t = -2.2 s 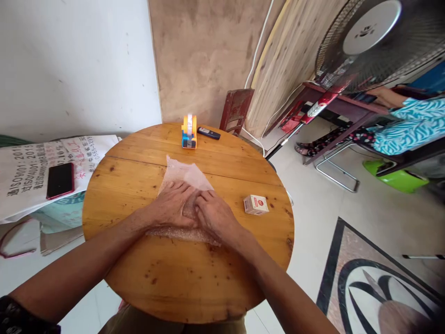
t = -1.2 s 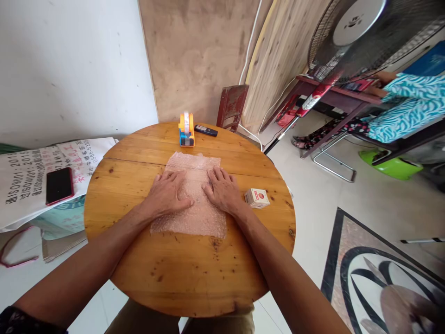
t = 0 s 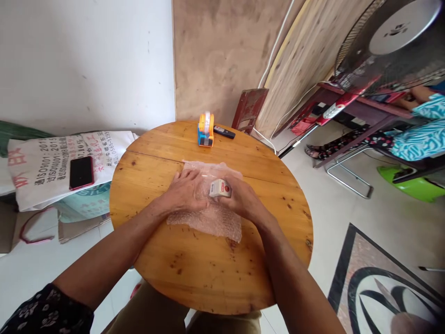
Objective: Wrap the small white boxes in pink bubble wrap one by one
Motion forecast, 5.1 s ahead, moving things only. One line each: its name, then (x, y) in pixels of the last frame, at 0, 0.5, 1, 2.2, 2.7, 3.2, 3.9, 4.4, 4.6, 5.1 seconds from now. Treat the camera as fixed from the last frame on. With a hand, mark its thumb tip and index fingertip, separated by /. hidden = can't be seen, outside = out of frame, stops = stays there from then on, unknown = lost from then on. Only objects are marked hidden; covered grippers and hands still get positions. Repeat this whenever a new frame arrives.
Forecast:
pink bubble wrap sheet: (207, 201) (204, 203) (205, 203) (210, 194) (216, 181) (214, 183) (214, 183) (208, 182) (208, 181) (215, 182)
small white box with red logo: (220, 189) (214, 190) (210, 192) (215, 192) (215, 192) (215, 194) (214, 197) (210, 197) (210, 196) hidden
left hand: (205, 201)/(205, 175) (193, 190)/(202, 170) (194, 190)/(201, 167) (191, 226)/(199, 220) (207, 189)/(201, 189) (213, 191)/(206, 191) (214, 194)/(209, 188) (196, 191)/(194, 185) (190, 192)/(188, 182) (201, 194)/(189, 190)
right hand: (219, 199)/(216, 186) (213, 199)/(211, 181) (210, 201)/(208, 184) (231, 170)/(225, 161) (242, 176)/(225, 171) (222, 190)/(221, 189) (222, 194)/(214, 197) (213, 203)/(205, 195) stops

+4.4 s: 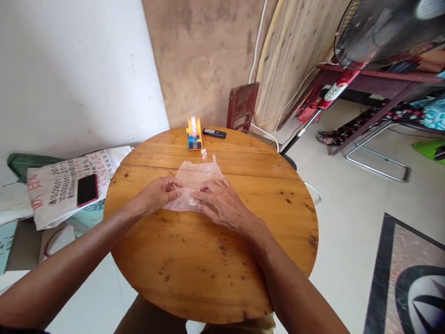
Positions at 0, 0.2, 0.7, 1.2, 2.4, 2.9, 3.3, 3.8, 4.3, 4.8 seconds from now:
pink bubble wrap sheet: (194, 185) (196, 184) (201, 184) (211, 182) (210, 187) (206, 185) (203, 183) (202, 185) (202, 187) (205, 189)
left hand: (182, 195)/(182, 189) (179, 196)/(178, 186) (186, 197)/(176, 195) (199, 198)/(194, 198) (195, 201)/(200, 204) (197, 200)/(201, 204) (199, 204)/(206, 205) (198, 205)/(203, 200) (190, 189)/(196, 186) (209, 168)/(203, 177)
right hand: (199, 204)/(192, 198) (198, 204)/(191, 198) (198, 204)/(192, 199) (200, 206)/(194, 188) (218, 199)/(232, 183) (207, 191)/(220, 174) (206, 193)/(214, 178) (209, 206)/(209, 184) (207, 211)/(203, 184) (207, 212)/(204, 186)

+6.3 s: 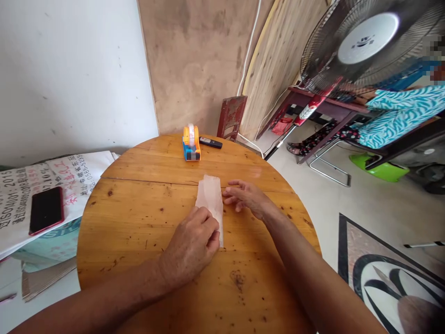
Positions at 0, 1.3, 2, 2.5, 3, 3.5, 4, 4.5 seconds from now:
left hand: (211, 229)/(215, 236) (208, 229)/(207, 227) (208, 230)/(210, 229) (210, 231)/(213, 228) (212, 232)/(224, 221) (209, 232)/(223, 216) (212, 230)/(215, 207) (212, 230)/(216, 207)
right hand: (223, 189)/(226, 183) (209, 182)/(212, 186) (209, 178)/(211, 186) (208, 183)/(214, 186) (208, 179)/(210, 179) (208, 170)/(209, 176) (209, 170)/(209, 175) (209, 167)/(213, 176)

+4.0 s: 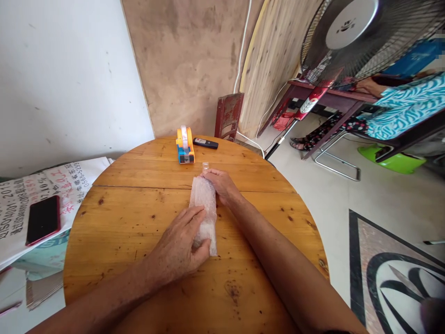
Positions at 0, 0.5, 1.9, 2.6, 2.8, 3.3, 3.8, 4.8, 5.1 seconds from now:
pink bubble wrap sheet: (204, 211) (205, 210) (204, 211) (203, 210) (203, 209) (202, 223) (202, 239) (200, 242) (202, 230)
small white box with red logo: hidden hidden hidden (202, 235) (203, 234) (200, 232) (202, 245) (200, 246) (202, 241)
left hand: (204, 237)/(207, 212) (204, 237)/(208, 212) (205, 237)/(209, 217) (203, 234)/(207, 223) (203, 233)/(205, 222) (199, 230)/(187, 215) (198, 232)/(199, 211) (199, 244)/(202, 228) (206, 226)/(205, 223)
right hand: (201, 173)/(202, 177) (201, 170)/(206, 179) (199, 185)/(204, 187) (198, 181)/(205, 185) (199, 182)/(205, 186) (206, 213)/(210, 221) (208, 243)/(205, 251) (211, 240)/(204, 242) (210, 206)/(213, 213)

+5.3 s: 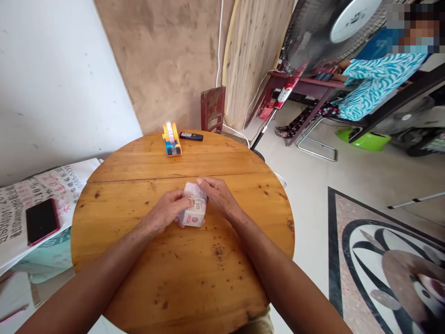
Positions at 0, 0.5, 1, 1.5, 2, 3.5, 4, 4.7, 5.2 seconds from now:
pink bubble wrap sheet: (193, 205) (189, 206) (189, 203) (192, 209) (186, 209) (184, 209) stops
small white box with red logo: (194, 214) (190, 213) (189, 208) (193, 212) (187, 209) (184, 207) stops
left hand: (195, 202)/(194, 202) (191, 199)/(191, 198) (192, 206)/(197, 195) (196, 208)/(198, 199) (190, 203)/(191, 207) (184, 203)/(191, 197) stops
right hand: (197, 180)/(204, 193) (193, 199)/(193, 198) (195, 208)/(194, 195) (196, 190)/(196, 196) (191, 196)/(188, 200) (189, 197)/(182, 198) (190, 203)/(185, 206) stops

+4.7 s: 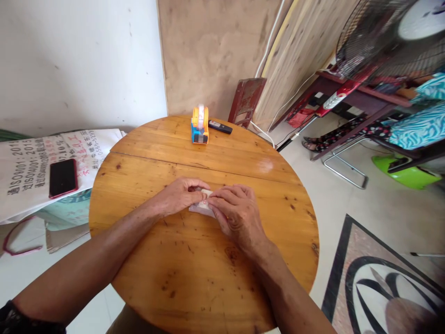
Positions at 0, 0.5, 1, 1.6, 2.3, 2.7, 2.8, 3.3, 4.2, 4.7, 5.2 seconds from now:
pink bubble wrap sheet: (202, 203) (203, 204) (204, 204) (204, 204) (204, 204) (205, 204) (206, 204) (207, 203) (207, 205) (208, 205) (213, 206)
small white box with red logo: (203, 200) (204, 201) (204, 201) (205, 201) (205, 201) (207, 201) (207, 202) (210, 201) (208, 202) (209, 202) (212, 209)
left hand: (208, 196)/(213, 194) (206, 197)/(211, 194) (207, 197)/(211, 194) (208, 197)/(212, 196) (208, 197)/(211, 196) (207, 197)/(211, 192) (207, 197)/(211, 192) (210, 197)/(213, 193) (209, 196)/(208, 186) (208, 196)/(209, 185) (214, 216)/(217, 179)
right hand: (212, 202)/(207, 205) (215, 201)/(210, 203) (215, 201)/(209, 204) (216, 199)/(210, 198) (217, 200)/(208, 197) (228, 195)/(224, 185) (220, 206)/(221, 180) (212, 211)/(213, 179) (217, 202)/(214, 202) (220, 196)/(219, 200) (239, 185)/(236, 187)

